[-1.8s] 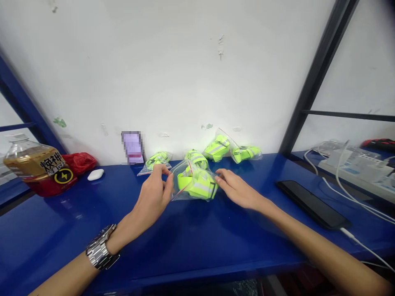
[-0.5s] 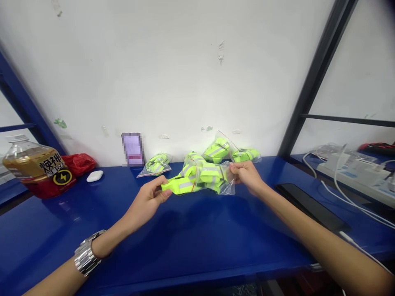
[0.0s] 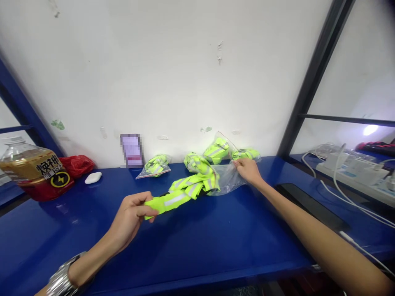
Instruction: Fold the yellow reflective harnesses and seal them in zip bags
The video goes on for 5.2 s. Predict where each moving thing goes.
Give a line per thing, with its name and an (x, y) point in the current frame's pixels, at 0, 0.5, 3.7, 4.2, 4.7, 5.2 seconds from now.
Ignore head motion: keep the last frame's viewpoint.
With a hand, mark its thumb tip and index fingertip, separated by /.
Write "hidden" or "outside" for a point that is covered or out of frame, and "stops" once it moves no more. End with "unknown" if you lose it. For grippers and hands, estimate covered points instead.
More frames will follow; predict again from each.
yellow reflective harness: (187, 187) (182, 202) (186, 198) (195, 184) (201, 113) (188, 152)
clear zip bag: (225, 178) (236, 174) hidden (240, 176) stops
left hand: (158, 209)/(147, 212) (146, 198)/(151, 184) (185, 174)/(178, 145) (203, 217)/(190, 171) (213, 195)/(211, 185) (166, 138)/(172, 126)
right hand: (236, 161)/(237, 169) (247, 153)/(246, 151) (203, 176)/(204, 168) (207, 162)/(208, 154) (185, 54)/(192, 59) (203, 168)/(205, 160)

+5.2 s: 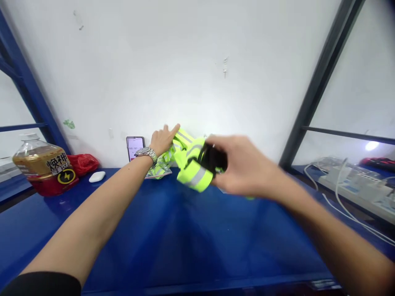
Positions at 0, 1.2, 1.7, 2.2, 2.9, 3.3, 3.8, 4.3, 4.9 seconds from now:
yellow reflective harness: (191, 158) (185, 185) (184, 187) (183, 186) (184, 179) (184, 182) (184, 182) (184, 183) (188, 181)
left hand: (170, 143)/(177, 132) (187, 216)/(190, 193) (187, 209)/(188, 204) (187, 211)/(187, 195) (175, 202)/(175, 180) (181, 210)/(183, 185) (180, 212)/(183, 184) (184, 214)/(187, 184) (209, 232)/(207, 220)
right hand: (206, 175)/(208, 167) (200, 218)/(196, 194) (197, 220)/(193, 198) (200, 216)/(196, 194) (213, 201)/(210, 180) (207, 211)/(201, 187) (206, 211)/(200, 187) (197, 216)/(192, 192) (205, 200)/(205, 178)

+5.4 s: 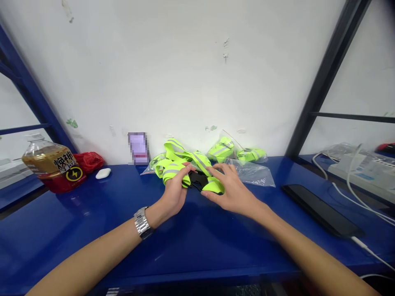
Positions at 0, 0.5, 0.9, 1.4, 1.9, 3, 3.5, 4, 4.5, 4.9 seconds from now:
yellow reflective harness: (188, 169) (188, 167) (188, 170) (190, 174) (191, 178) (187, 178) (187, 177) (185, 175) (183, 175) (181, 182)
left hand: (191, 165)/(191, 164) (187, 165)/(188, 165) (188, 181)/(188, 182) (191, 199)/(195, 190) (210, 216)/(214, 198) (204, 224)/(200, 222) (193, 205)/(191, 213) (185, 206)/(183, 211) (214, 220)/(218, 198) (192, 212)/(194, 198)
right hand: (206, 191)/(204, 174) (206, 176)/(204, 169) (209, 185)/(209, 184) (215, 192)/(211, 180) (213, 189)/(211, 188) (183, 205)/(187, 199) (187, 198)/(189, 198) (186, 200)/(190, 194) (190, 216)/(187, 197) (186, 216)/(189, 192)

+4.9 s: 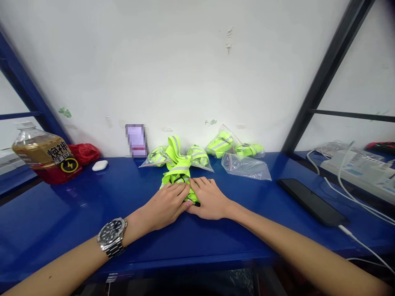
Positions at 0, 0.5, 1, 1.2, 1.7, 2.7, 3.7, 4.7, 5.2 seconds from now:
yellow reflective harness: (180, 174) (183, 179) (186, 183) (190, 186) (189, 186) (190, 181) (190, 184) (190, 184) (190, 179)
left hand: (191, 203)/(193, 190) (193, 207)/(190, 188) (194, 210)/(198, 197) (192, 213)/(201, 200) (194, 203)/(184, 213) (186, 207)/(194, 193) (194, 215)/(197, 186) (192, 215)/(197, 191) (189, 198)/(195, 187)
right hand: (185, 207)/(188, 185) (207, 210)/(193, 187) (213, 210)/(197, 203) (210, 218)/(200, 214) (194, 186)/(203, 191) (203, 206)/(192, 191) (193, 193)/(206, 198) (201, 211)/(192, 194) (200, 203)/(193, 185)

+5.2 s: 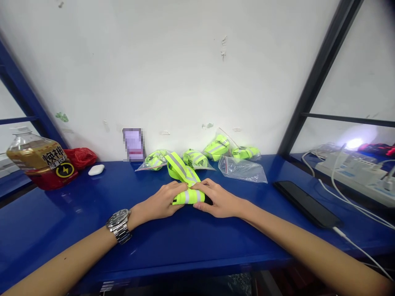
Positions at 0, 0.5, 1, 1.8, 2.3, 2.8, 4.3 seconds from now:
yellow reflective harness: (186, 183) (187, 191) (186, 194) (183, 195) (184, 201) (180, 199) (185, 203)
left hand: (185, 202)/(192, 191) (191, 204)/(191, 200) (186, 187)/(185, 188) (177, 186)/(170, 178) (186, 211)/(175, 181) (179, 204)/(172, 181) (188, 208)/(186, 203)
right hand: (196, 207)/(189, 189) (198, 203)/(193, 194) (187, 182)/(199, 190) (184, 183)/(190, 188) (184, 182)/(191, 188) (186, 186)/(190, 194) (179, 213)/(186, 196)

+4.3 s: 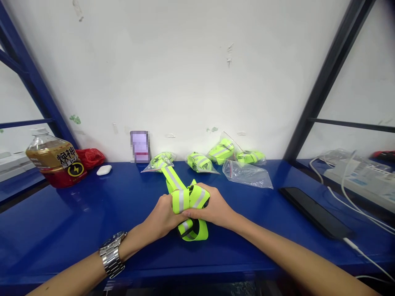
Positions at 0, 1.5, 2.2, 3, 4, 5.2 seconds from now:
yellow reflective harness: (190, 206) (196, 185) (192, 186) (187, 182) (199, 192) (195, 193)
left hand: (193, 211)/(191, 206) (190, 177)/(194, 178) (203, 193)/(205, 185) (199, 181)/(198, 173) (213, 208)/(217, 192) (198, 197)/(201, 183)
right hand: (185, 215)/(191, 199) (190, 199)/(191, 196) (193, 201)/(190, 191) (202, 179)/(201, 172) (208, 197)/(179, 174) (206, 201)/(191, 195)

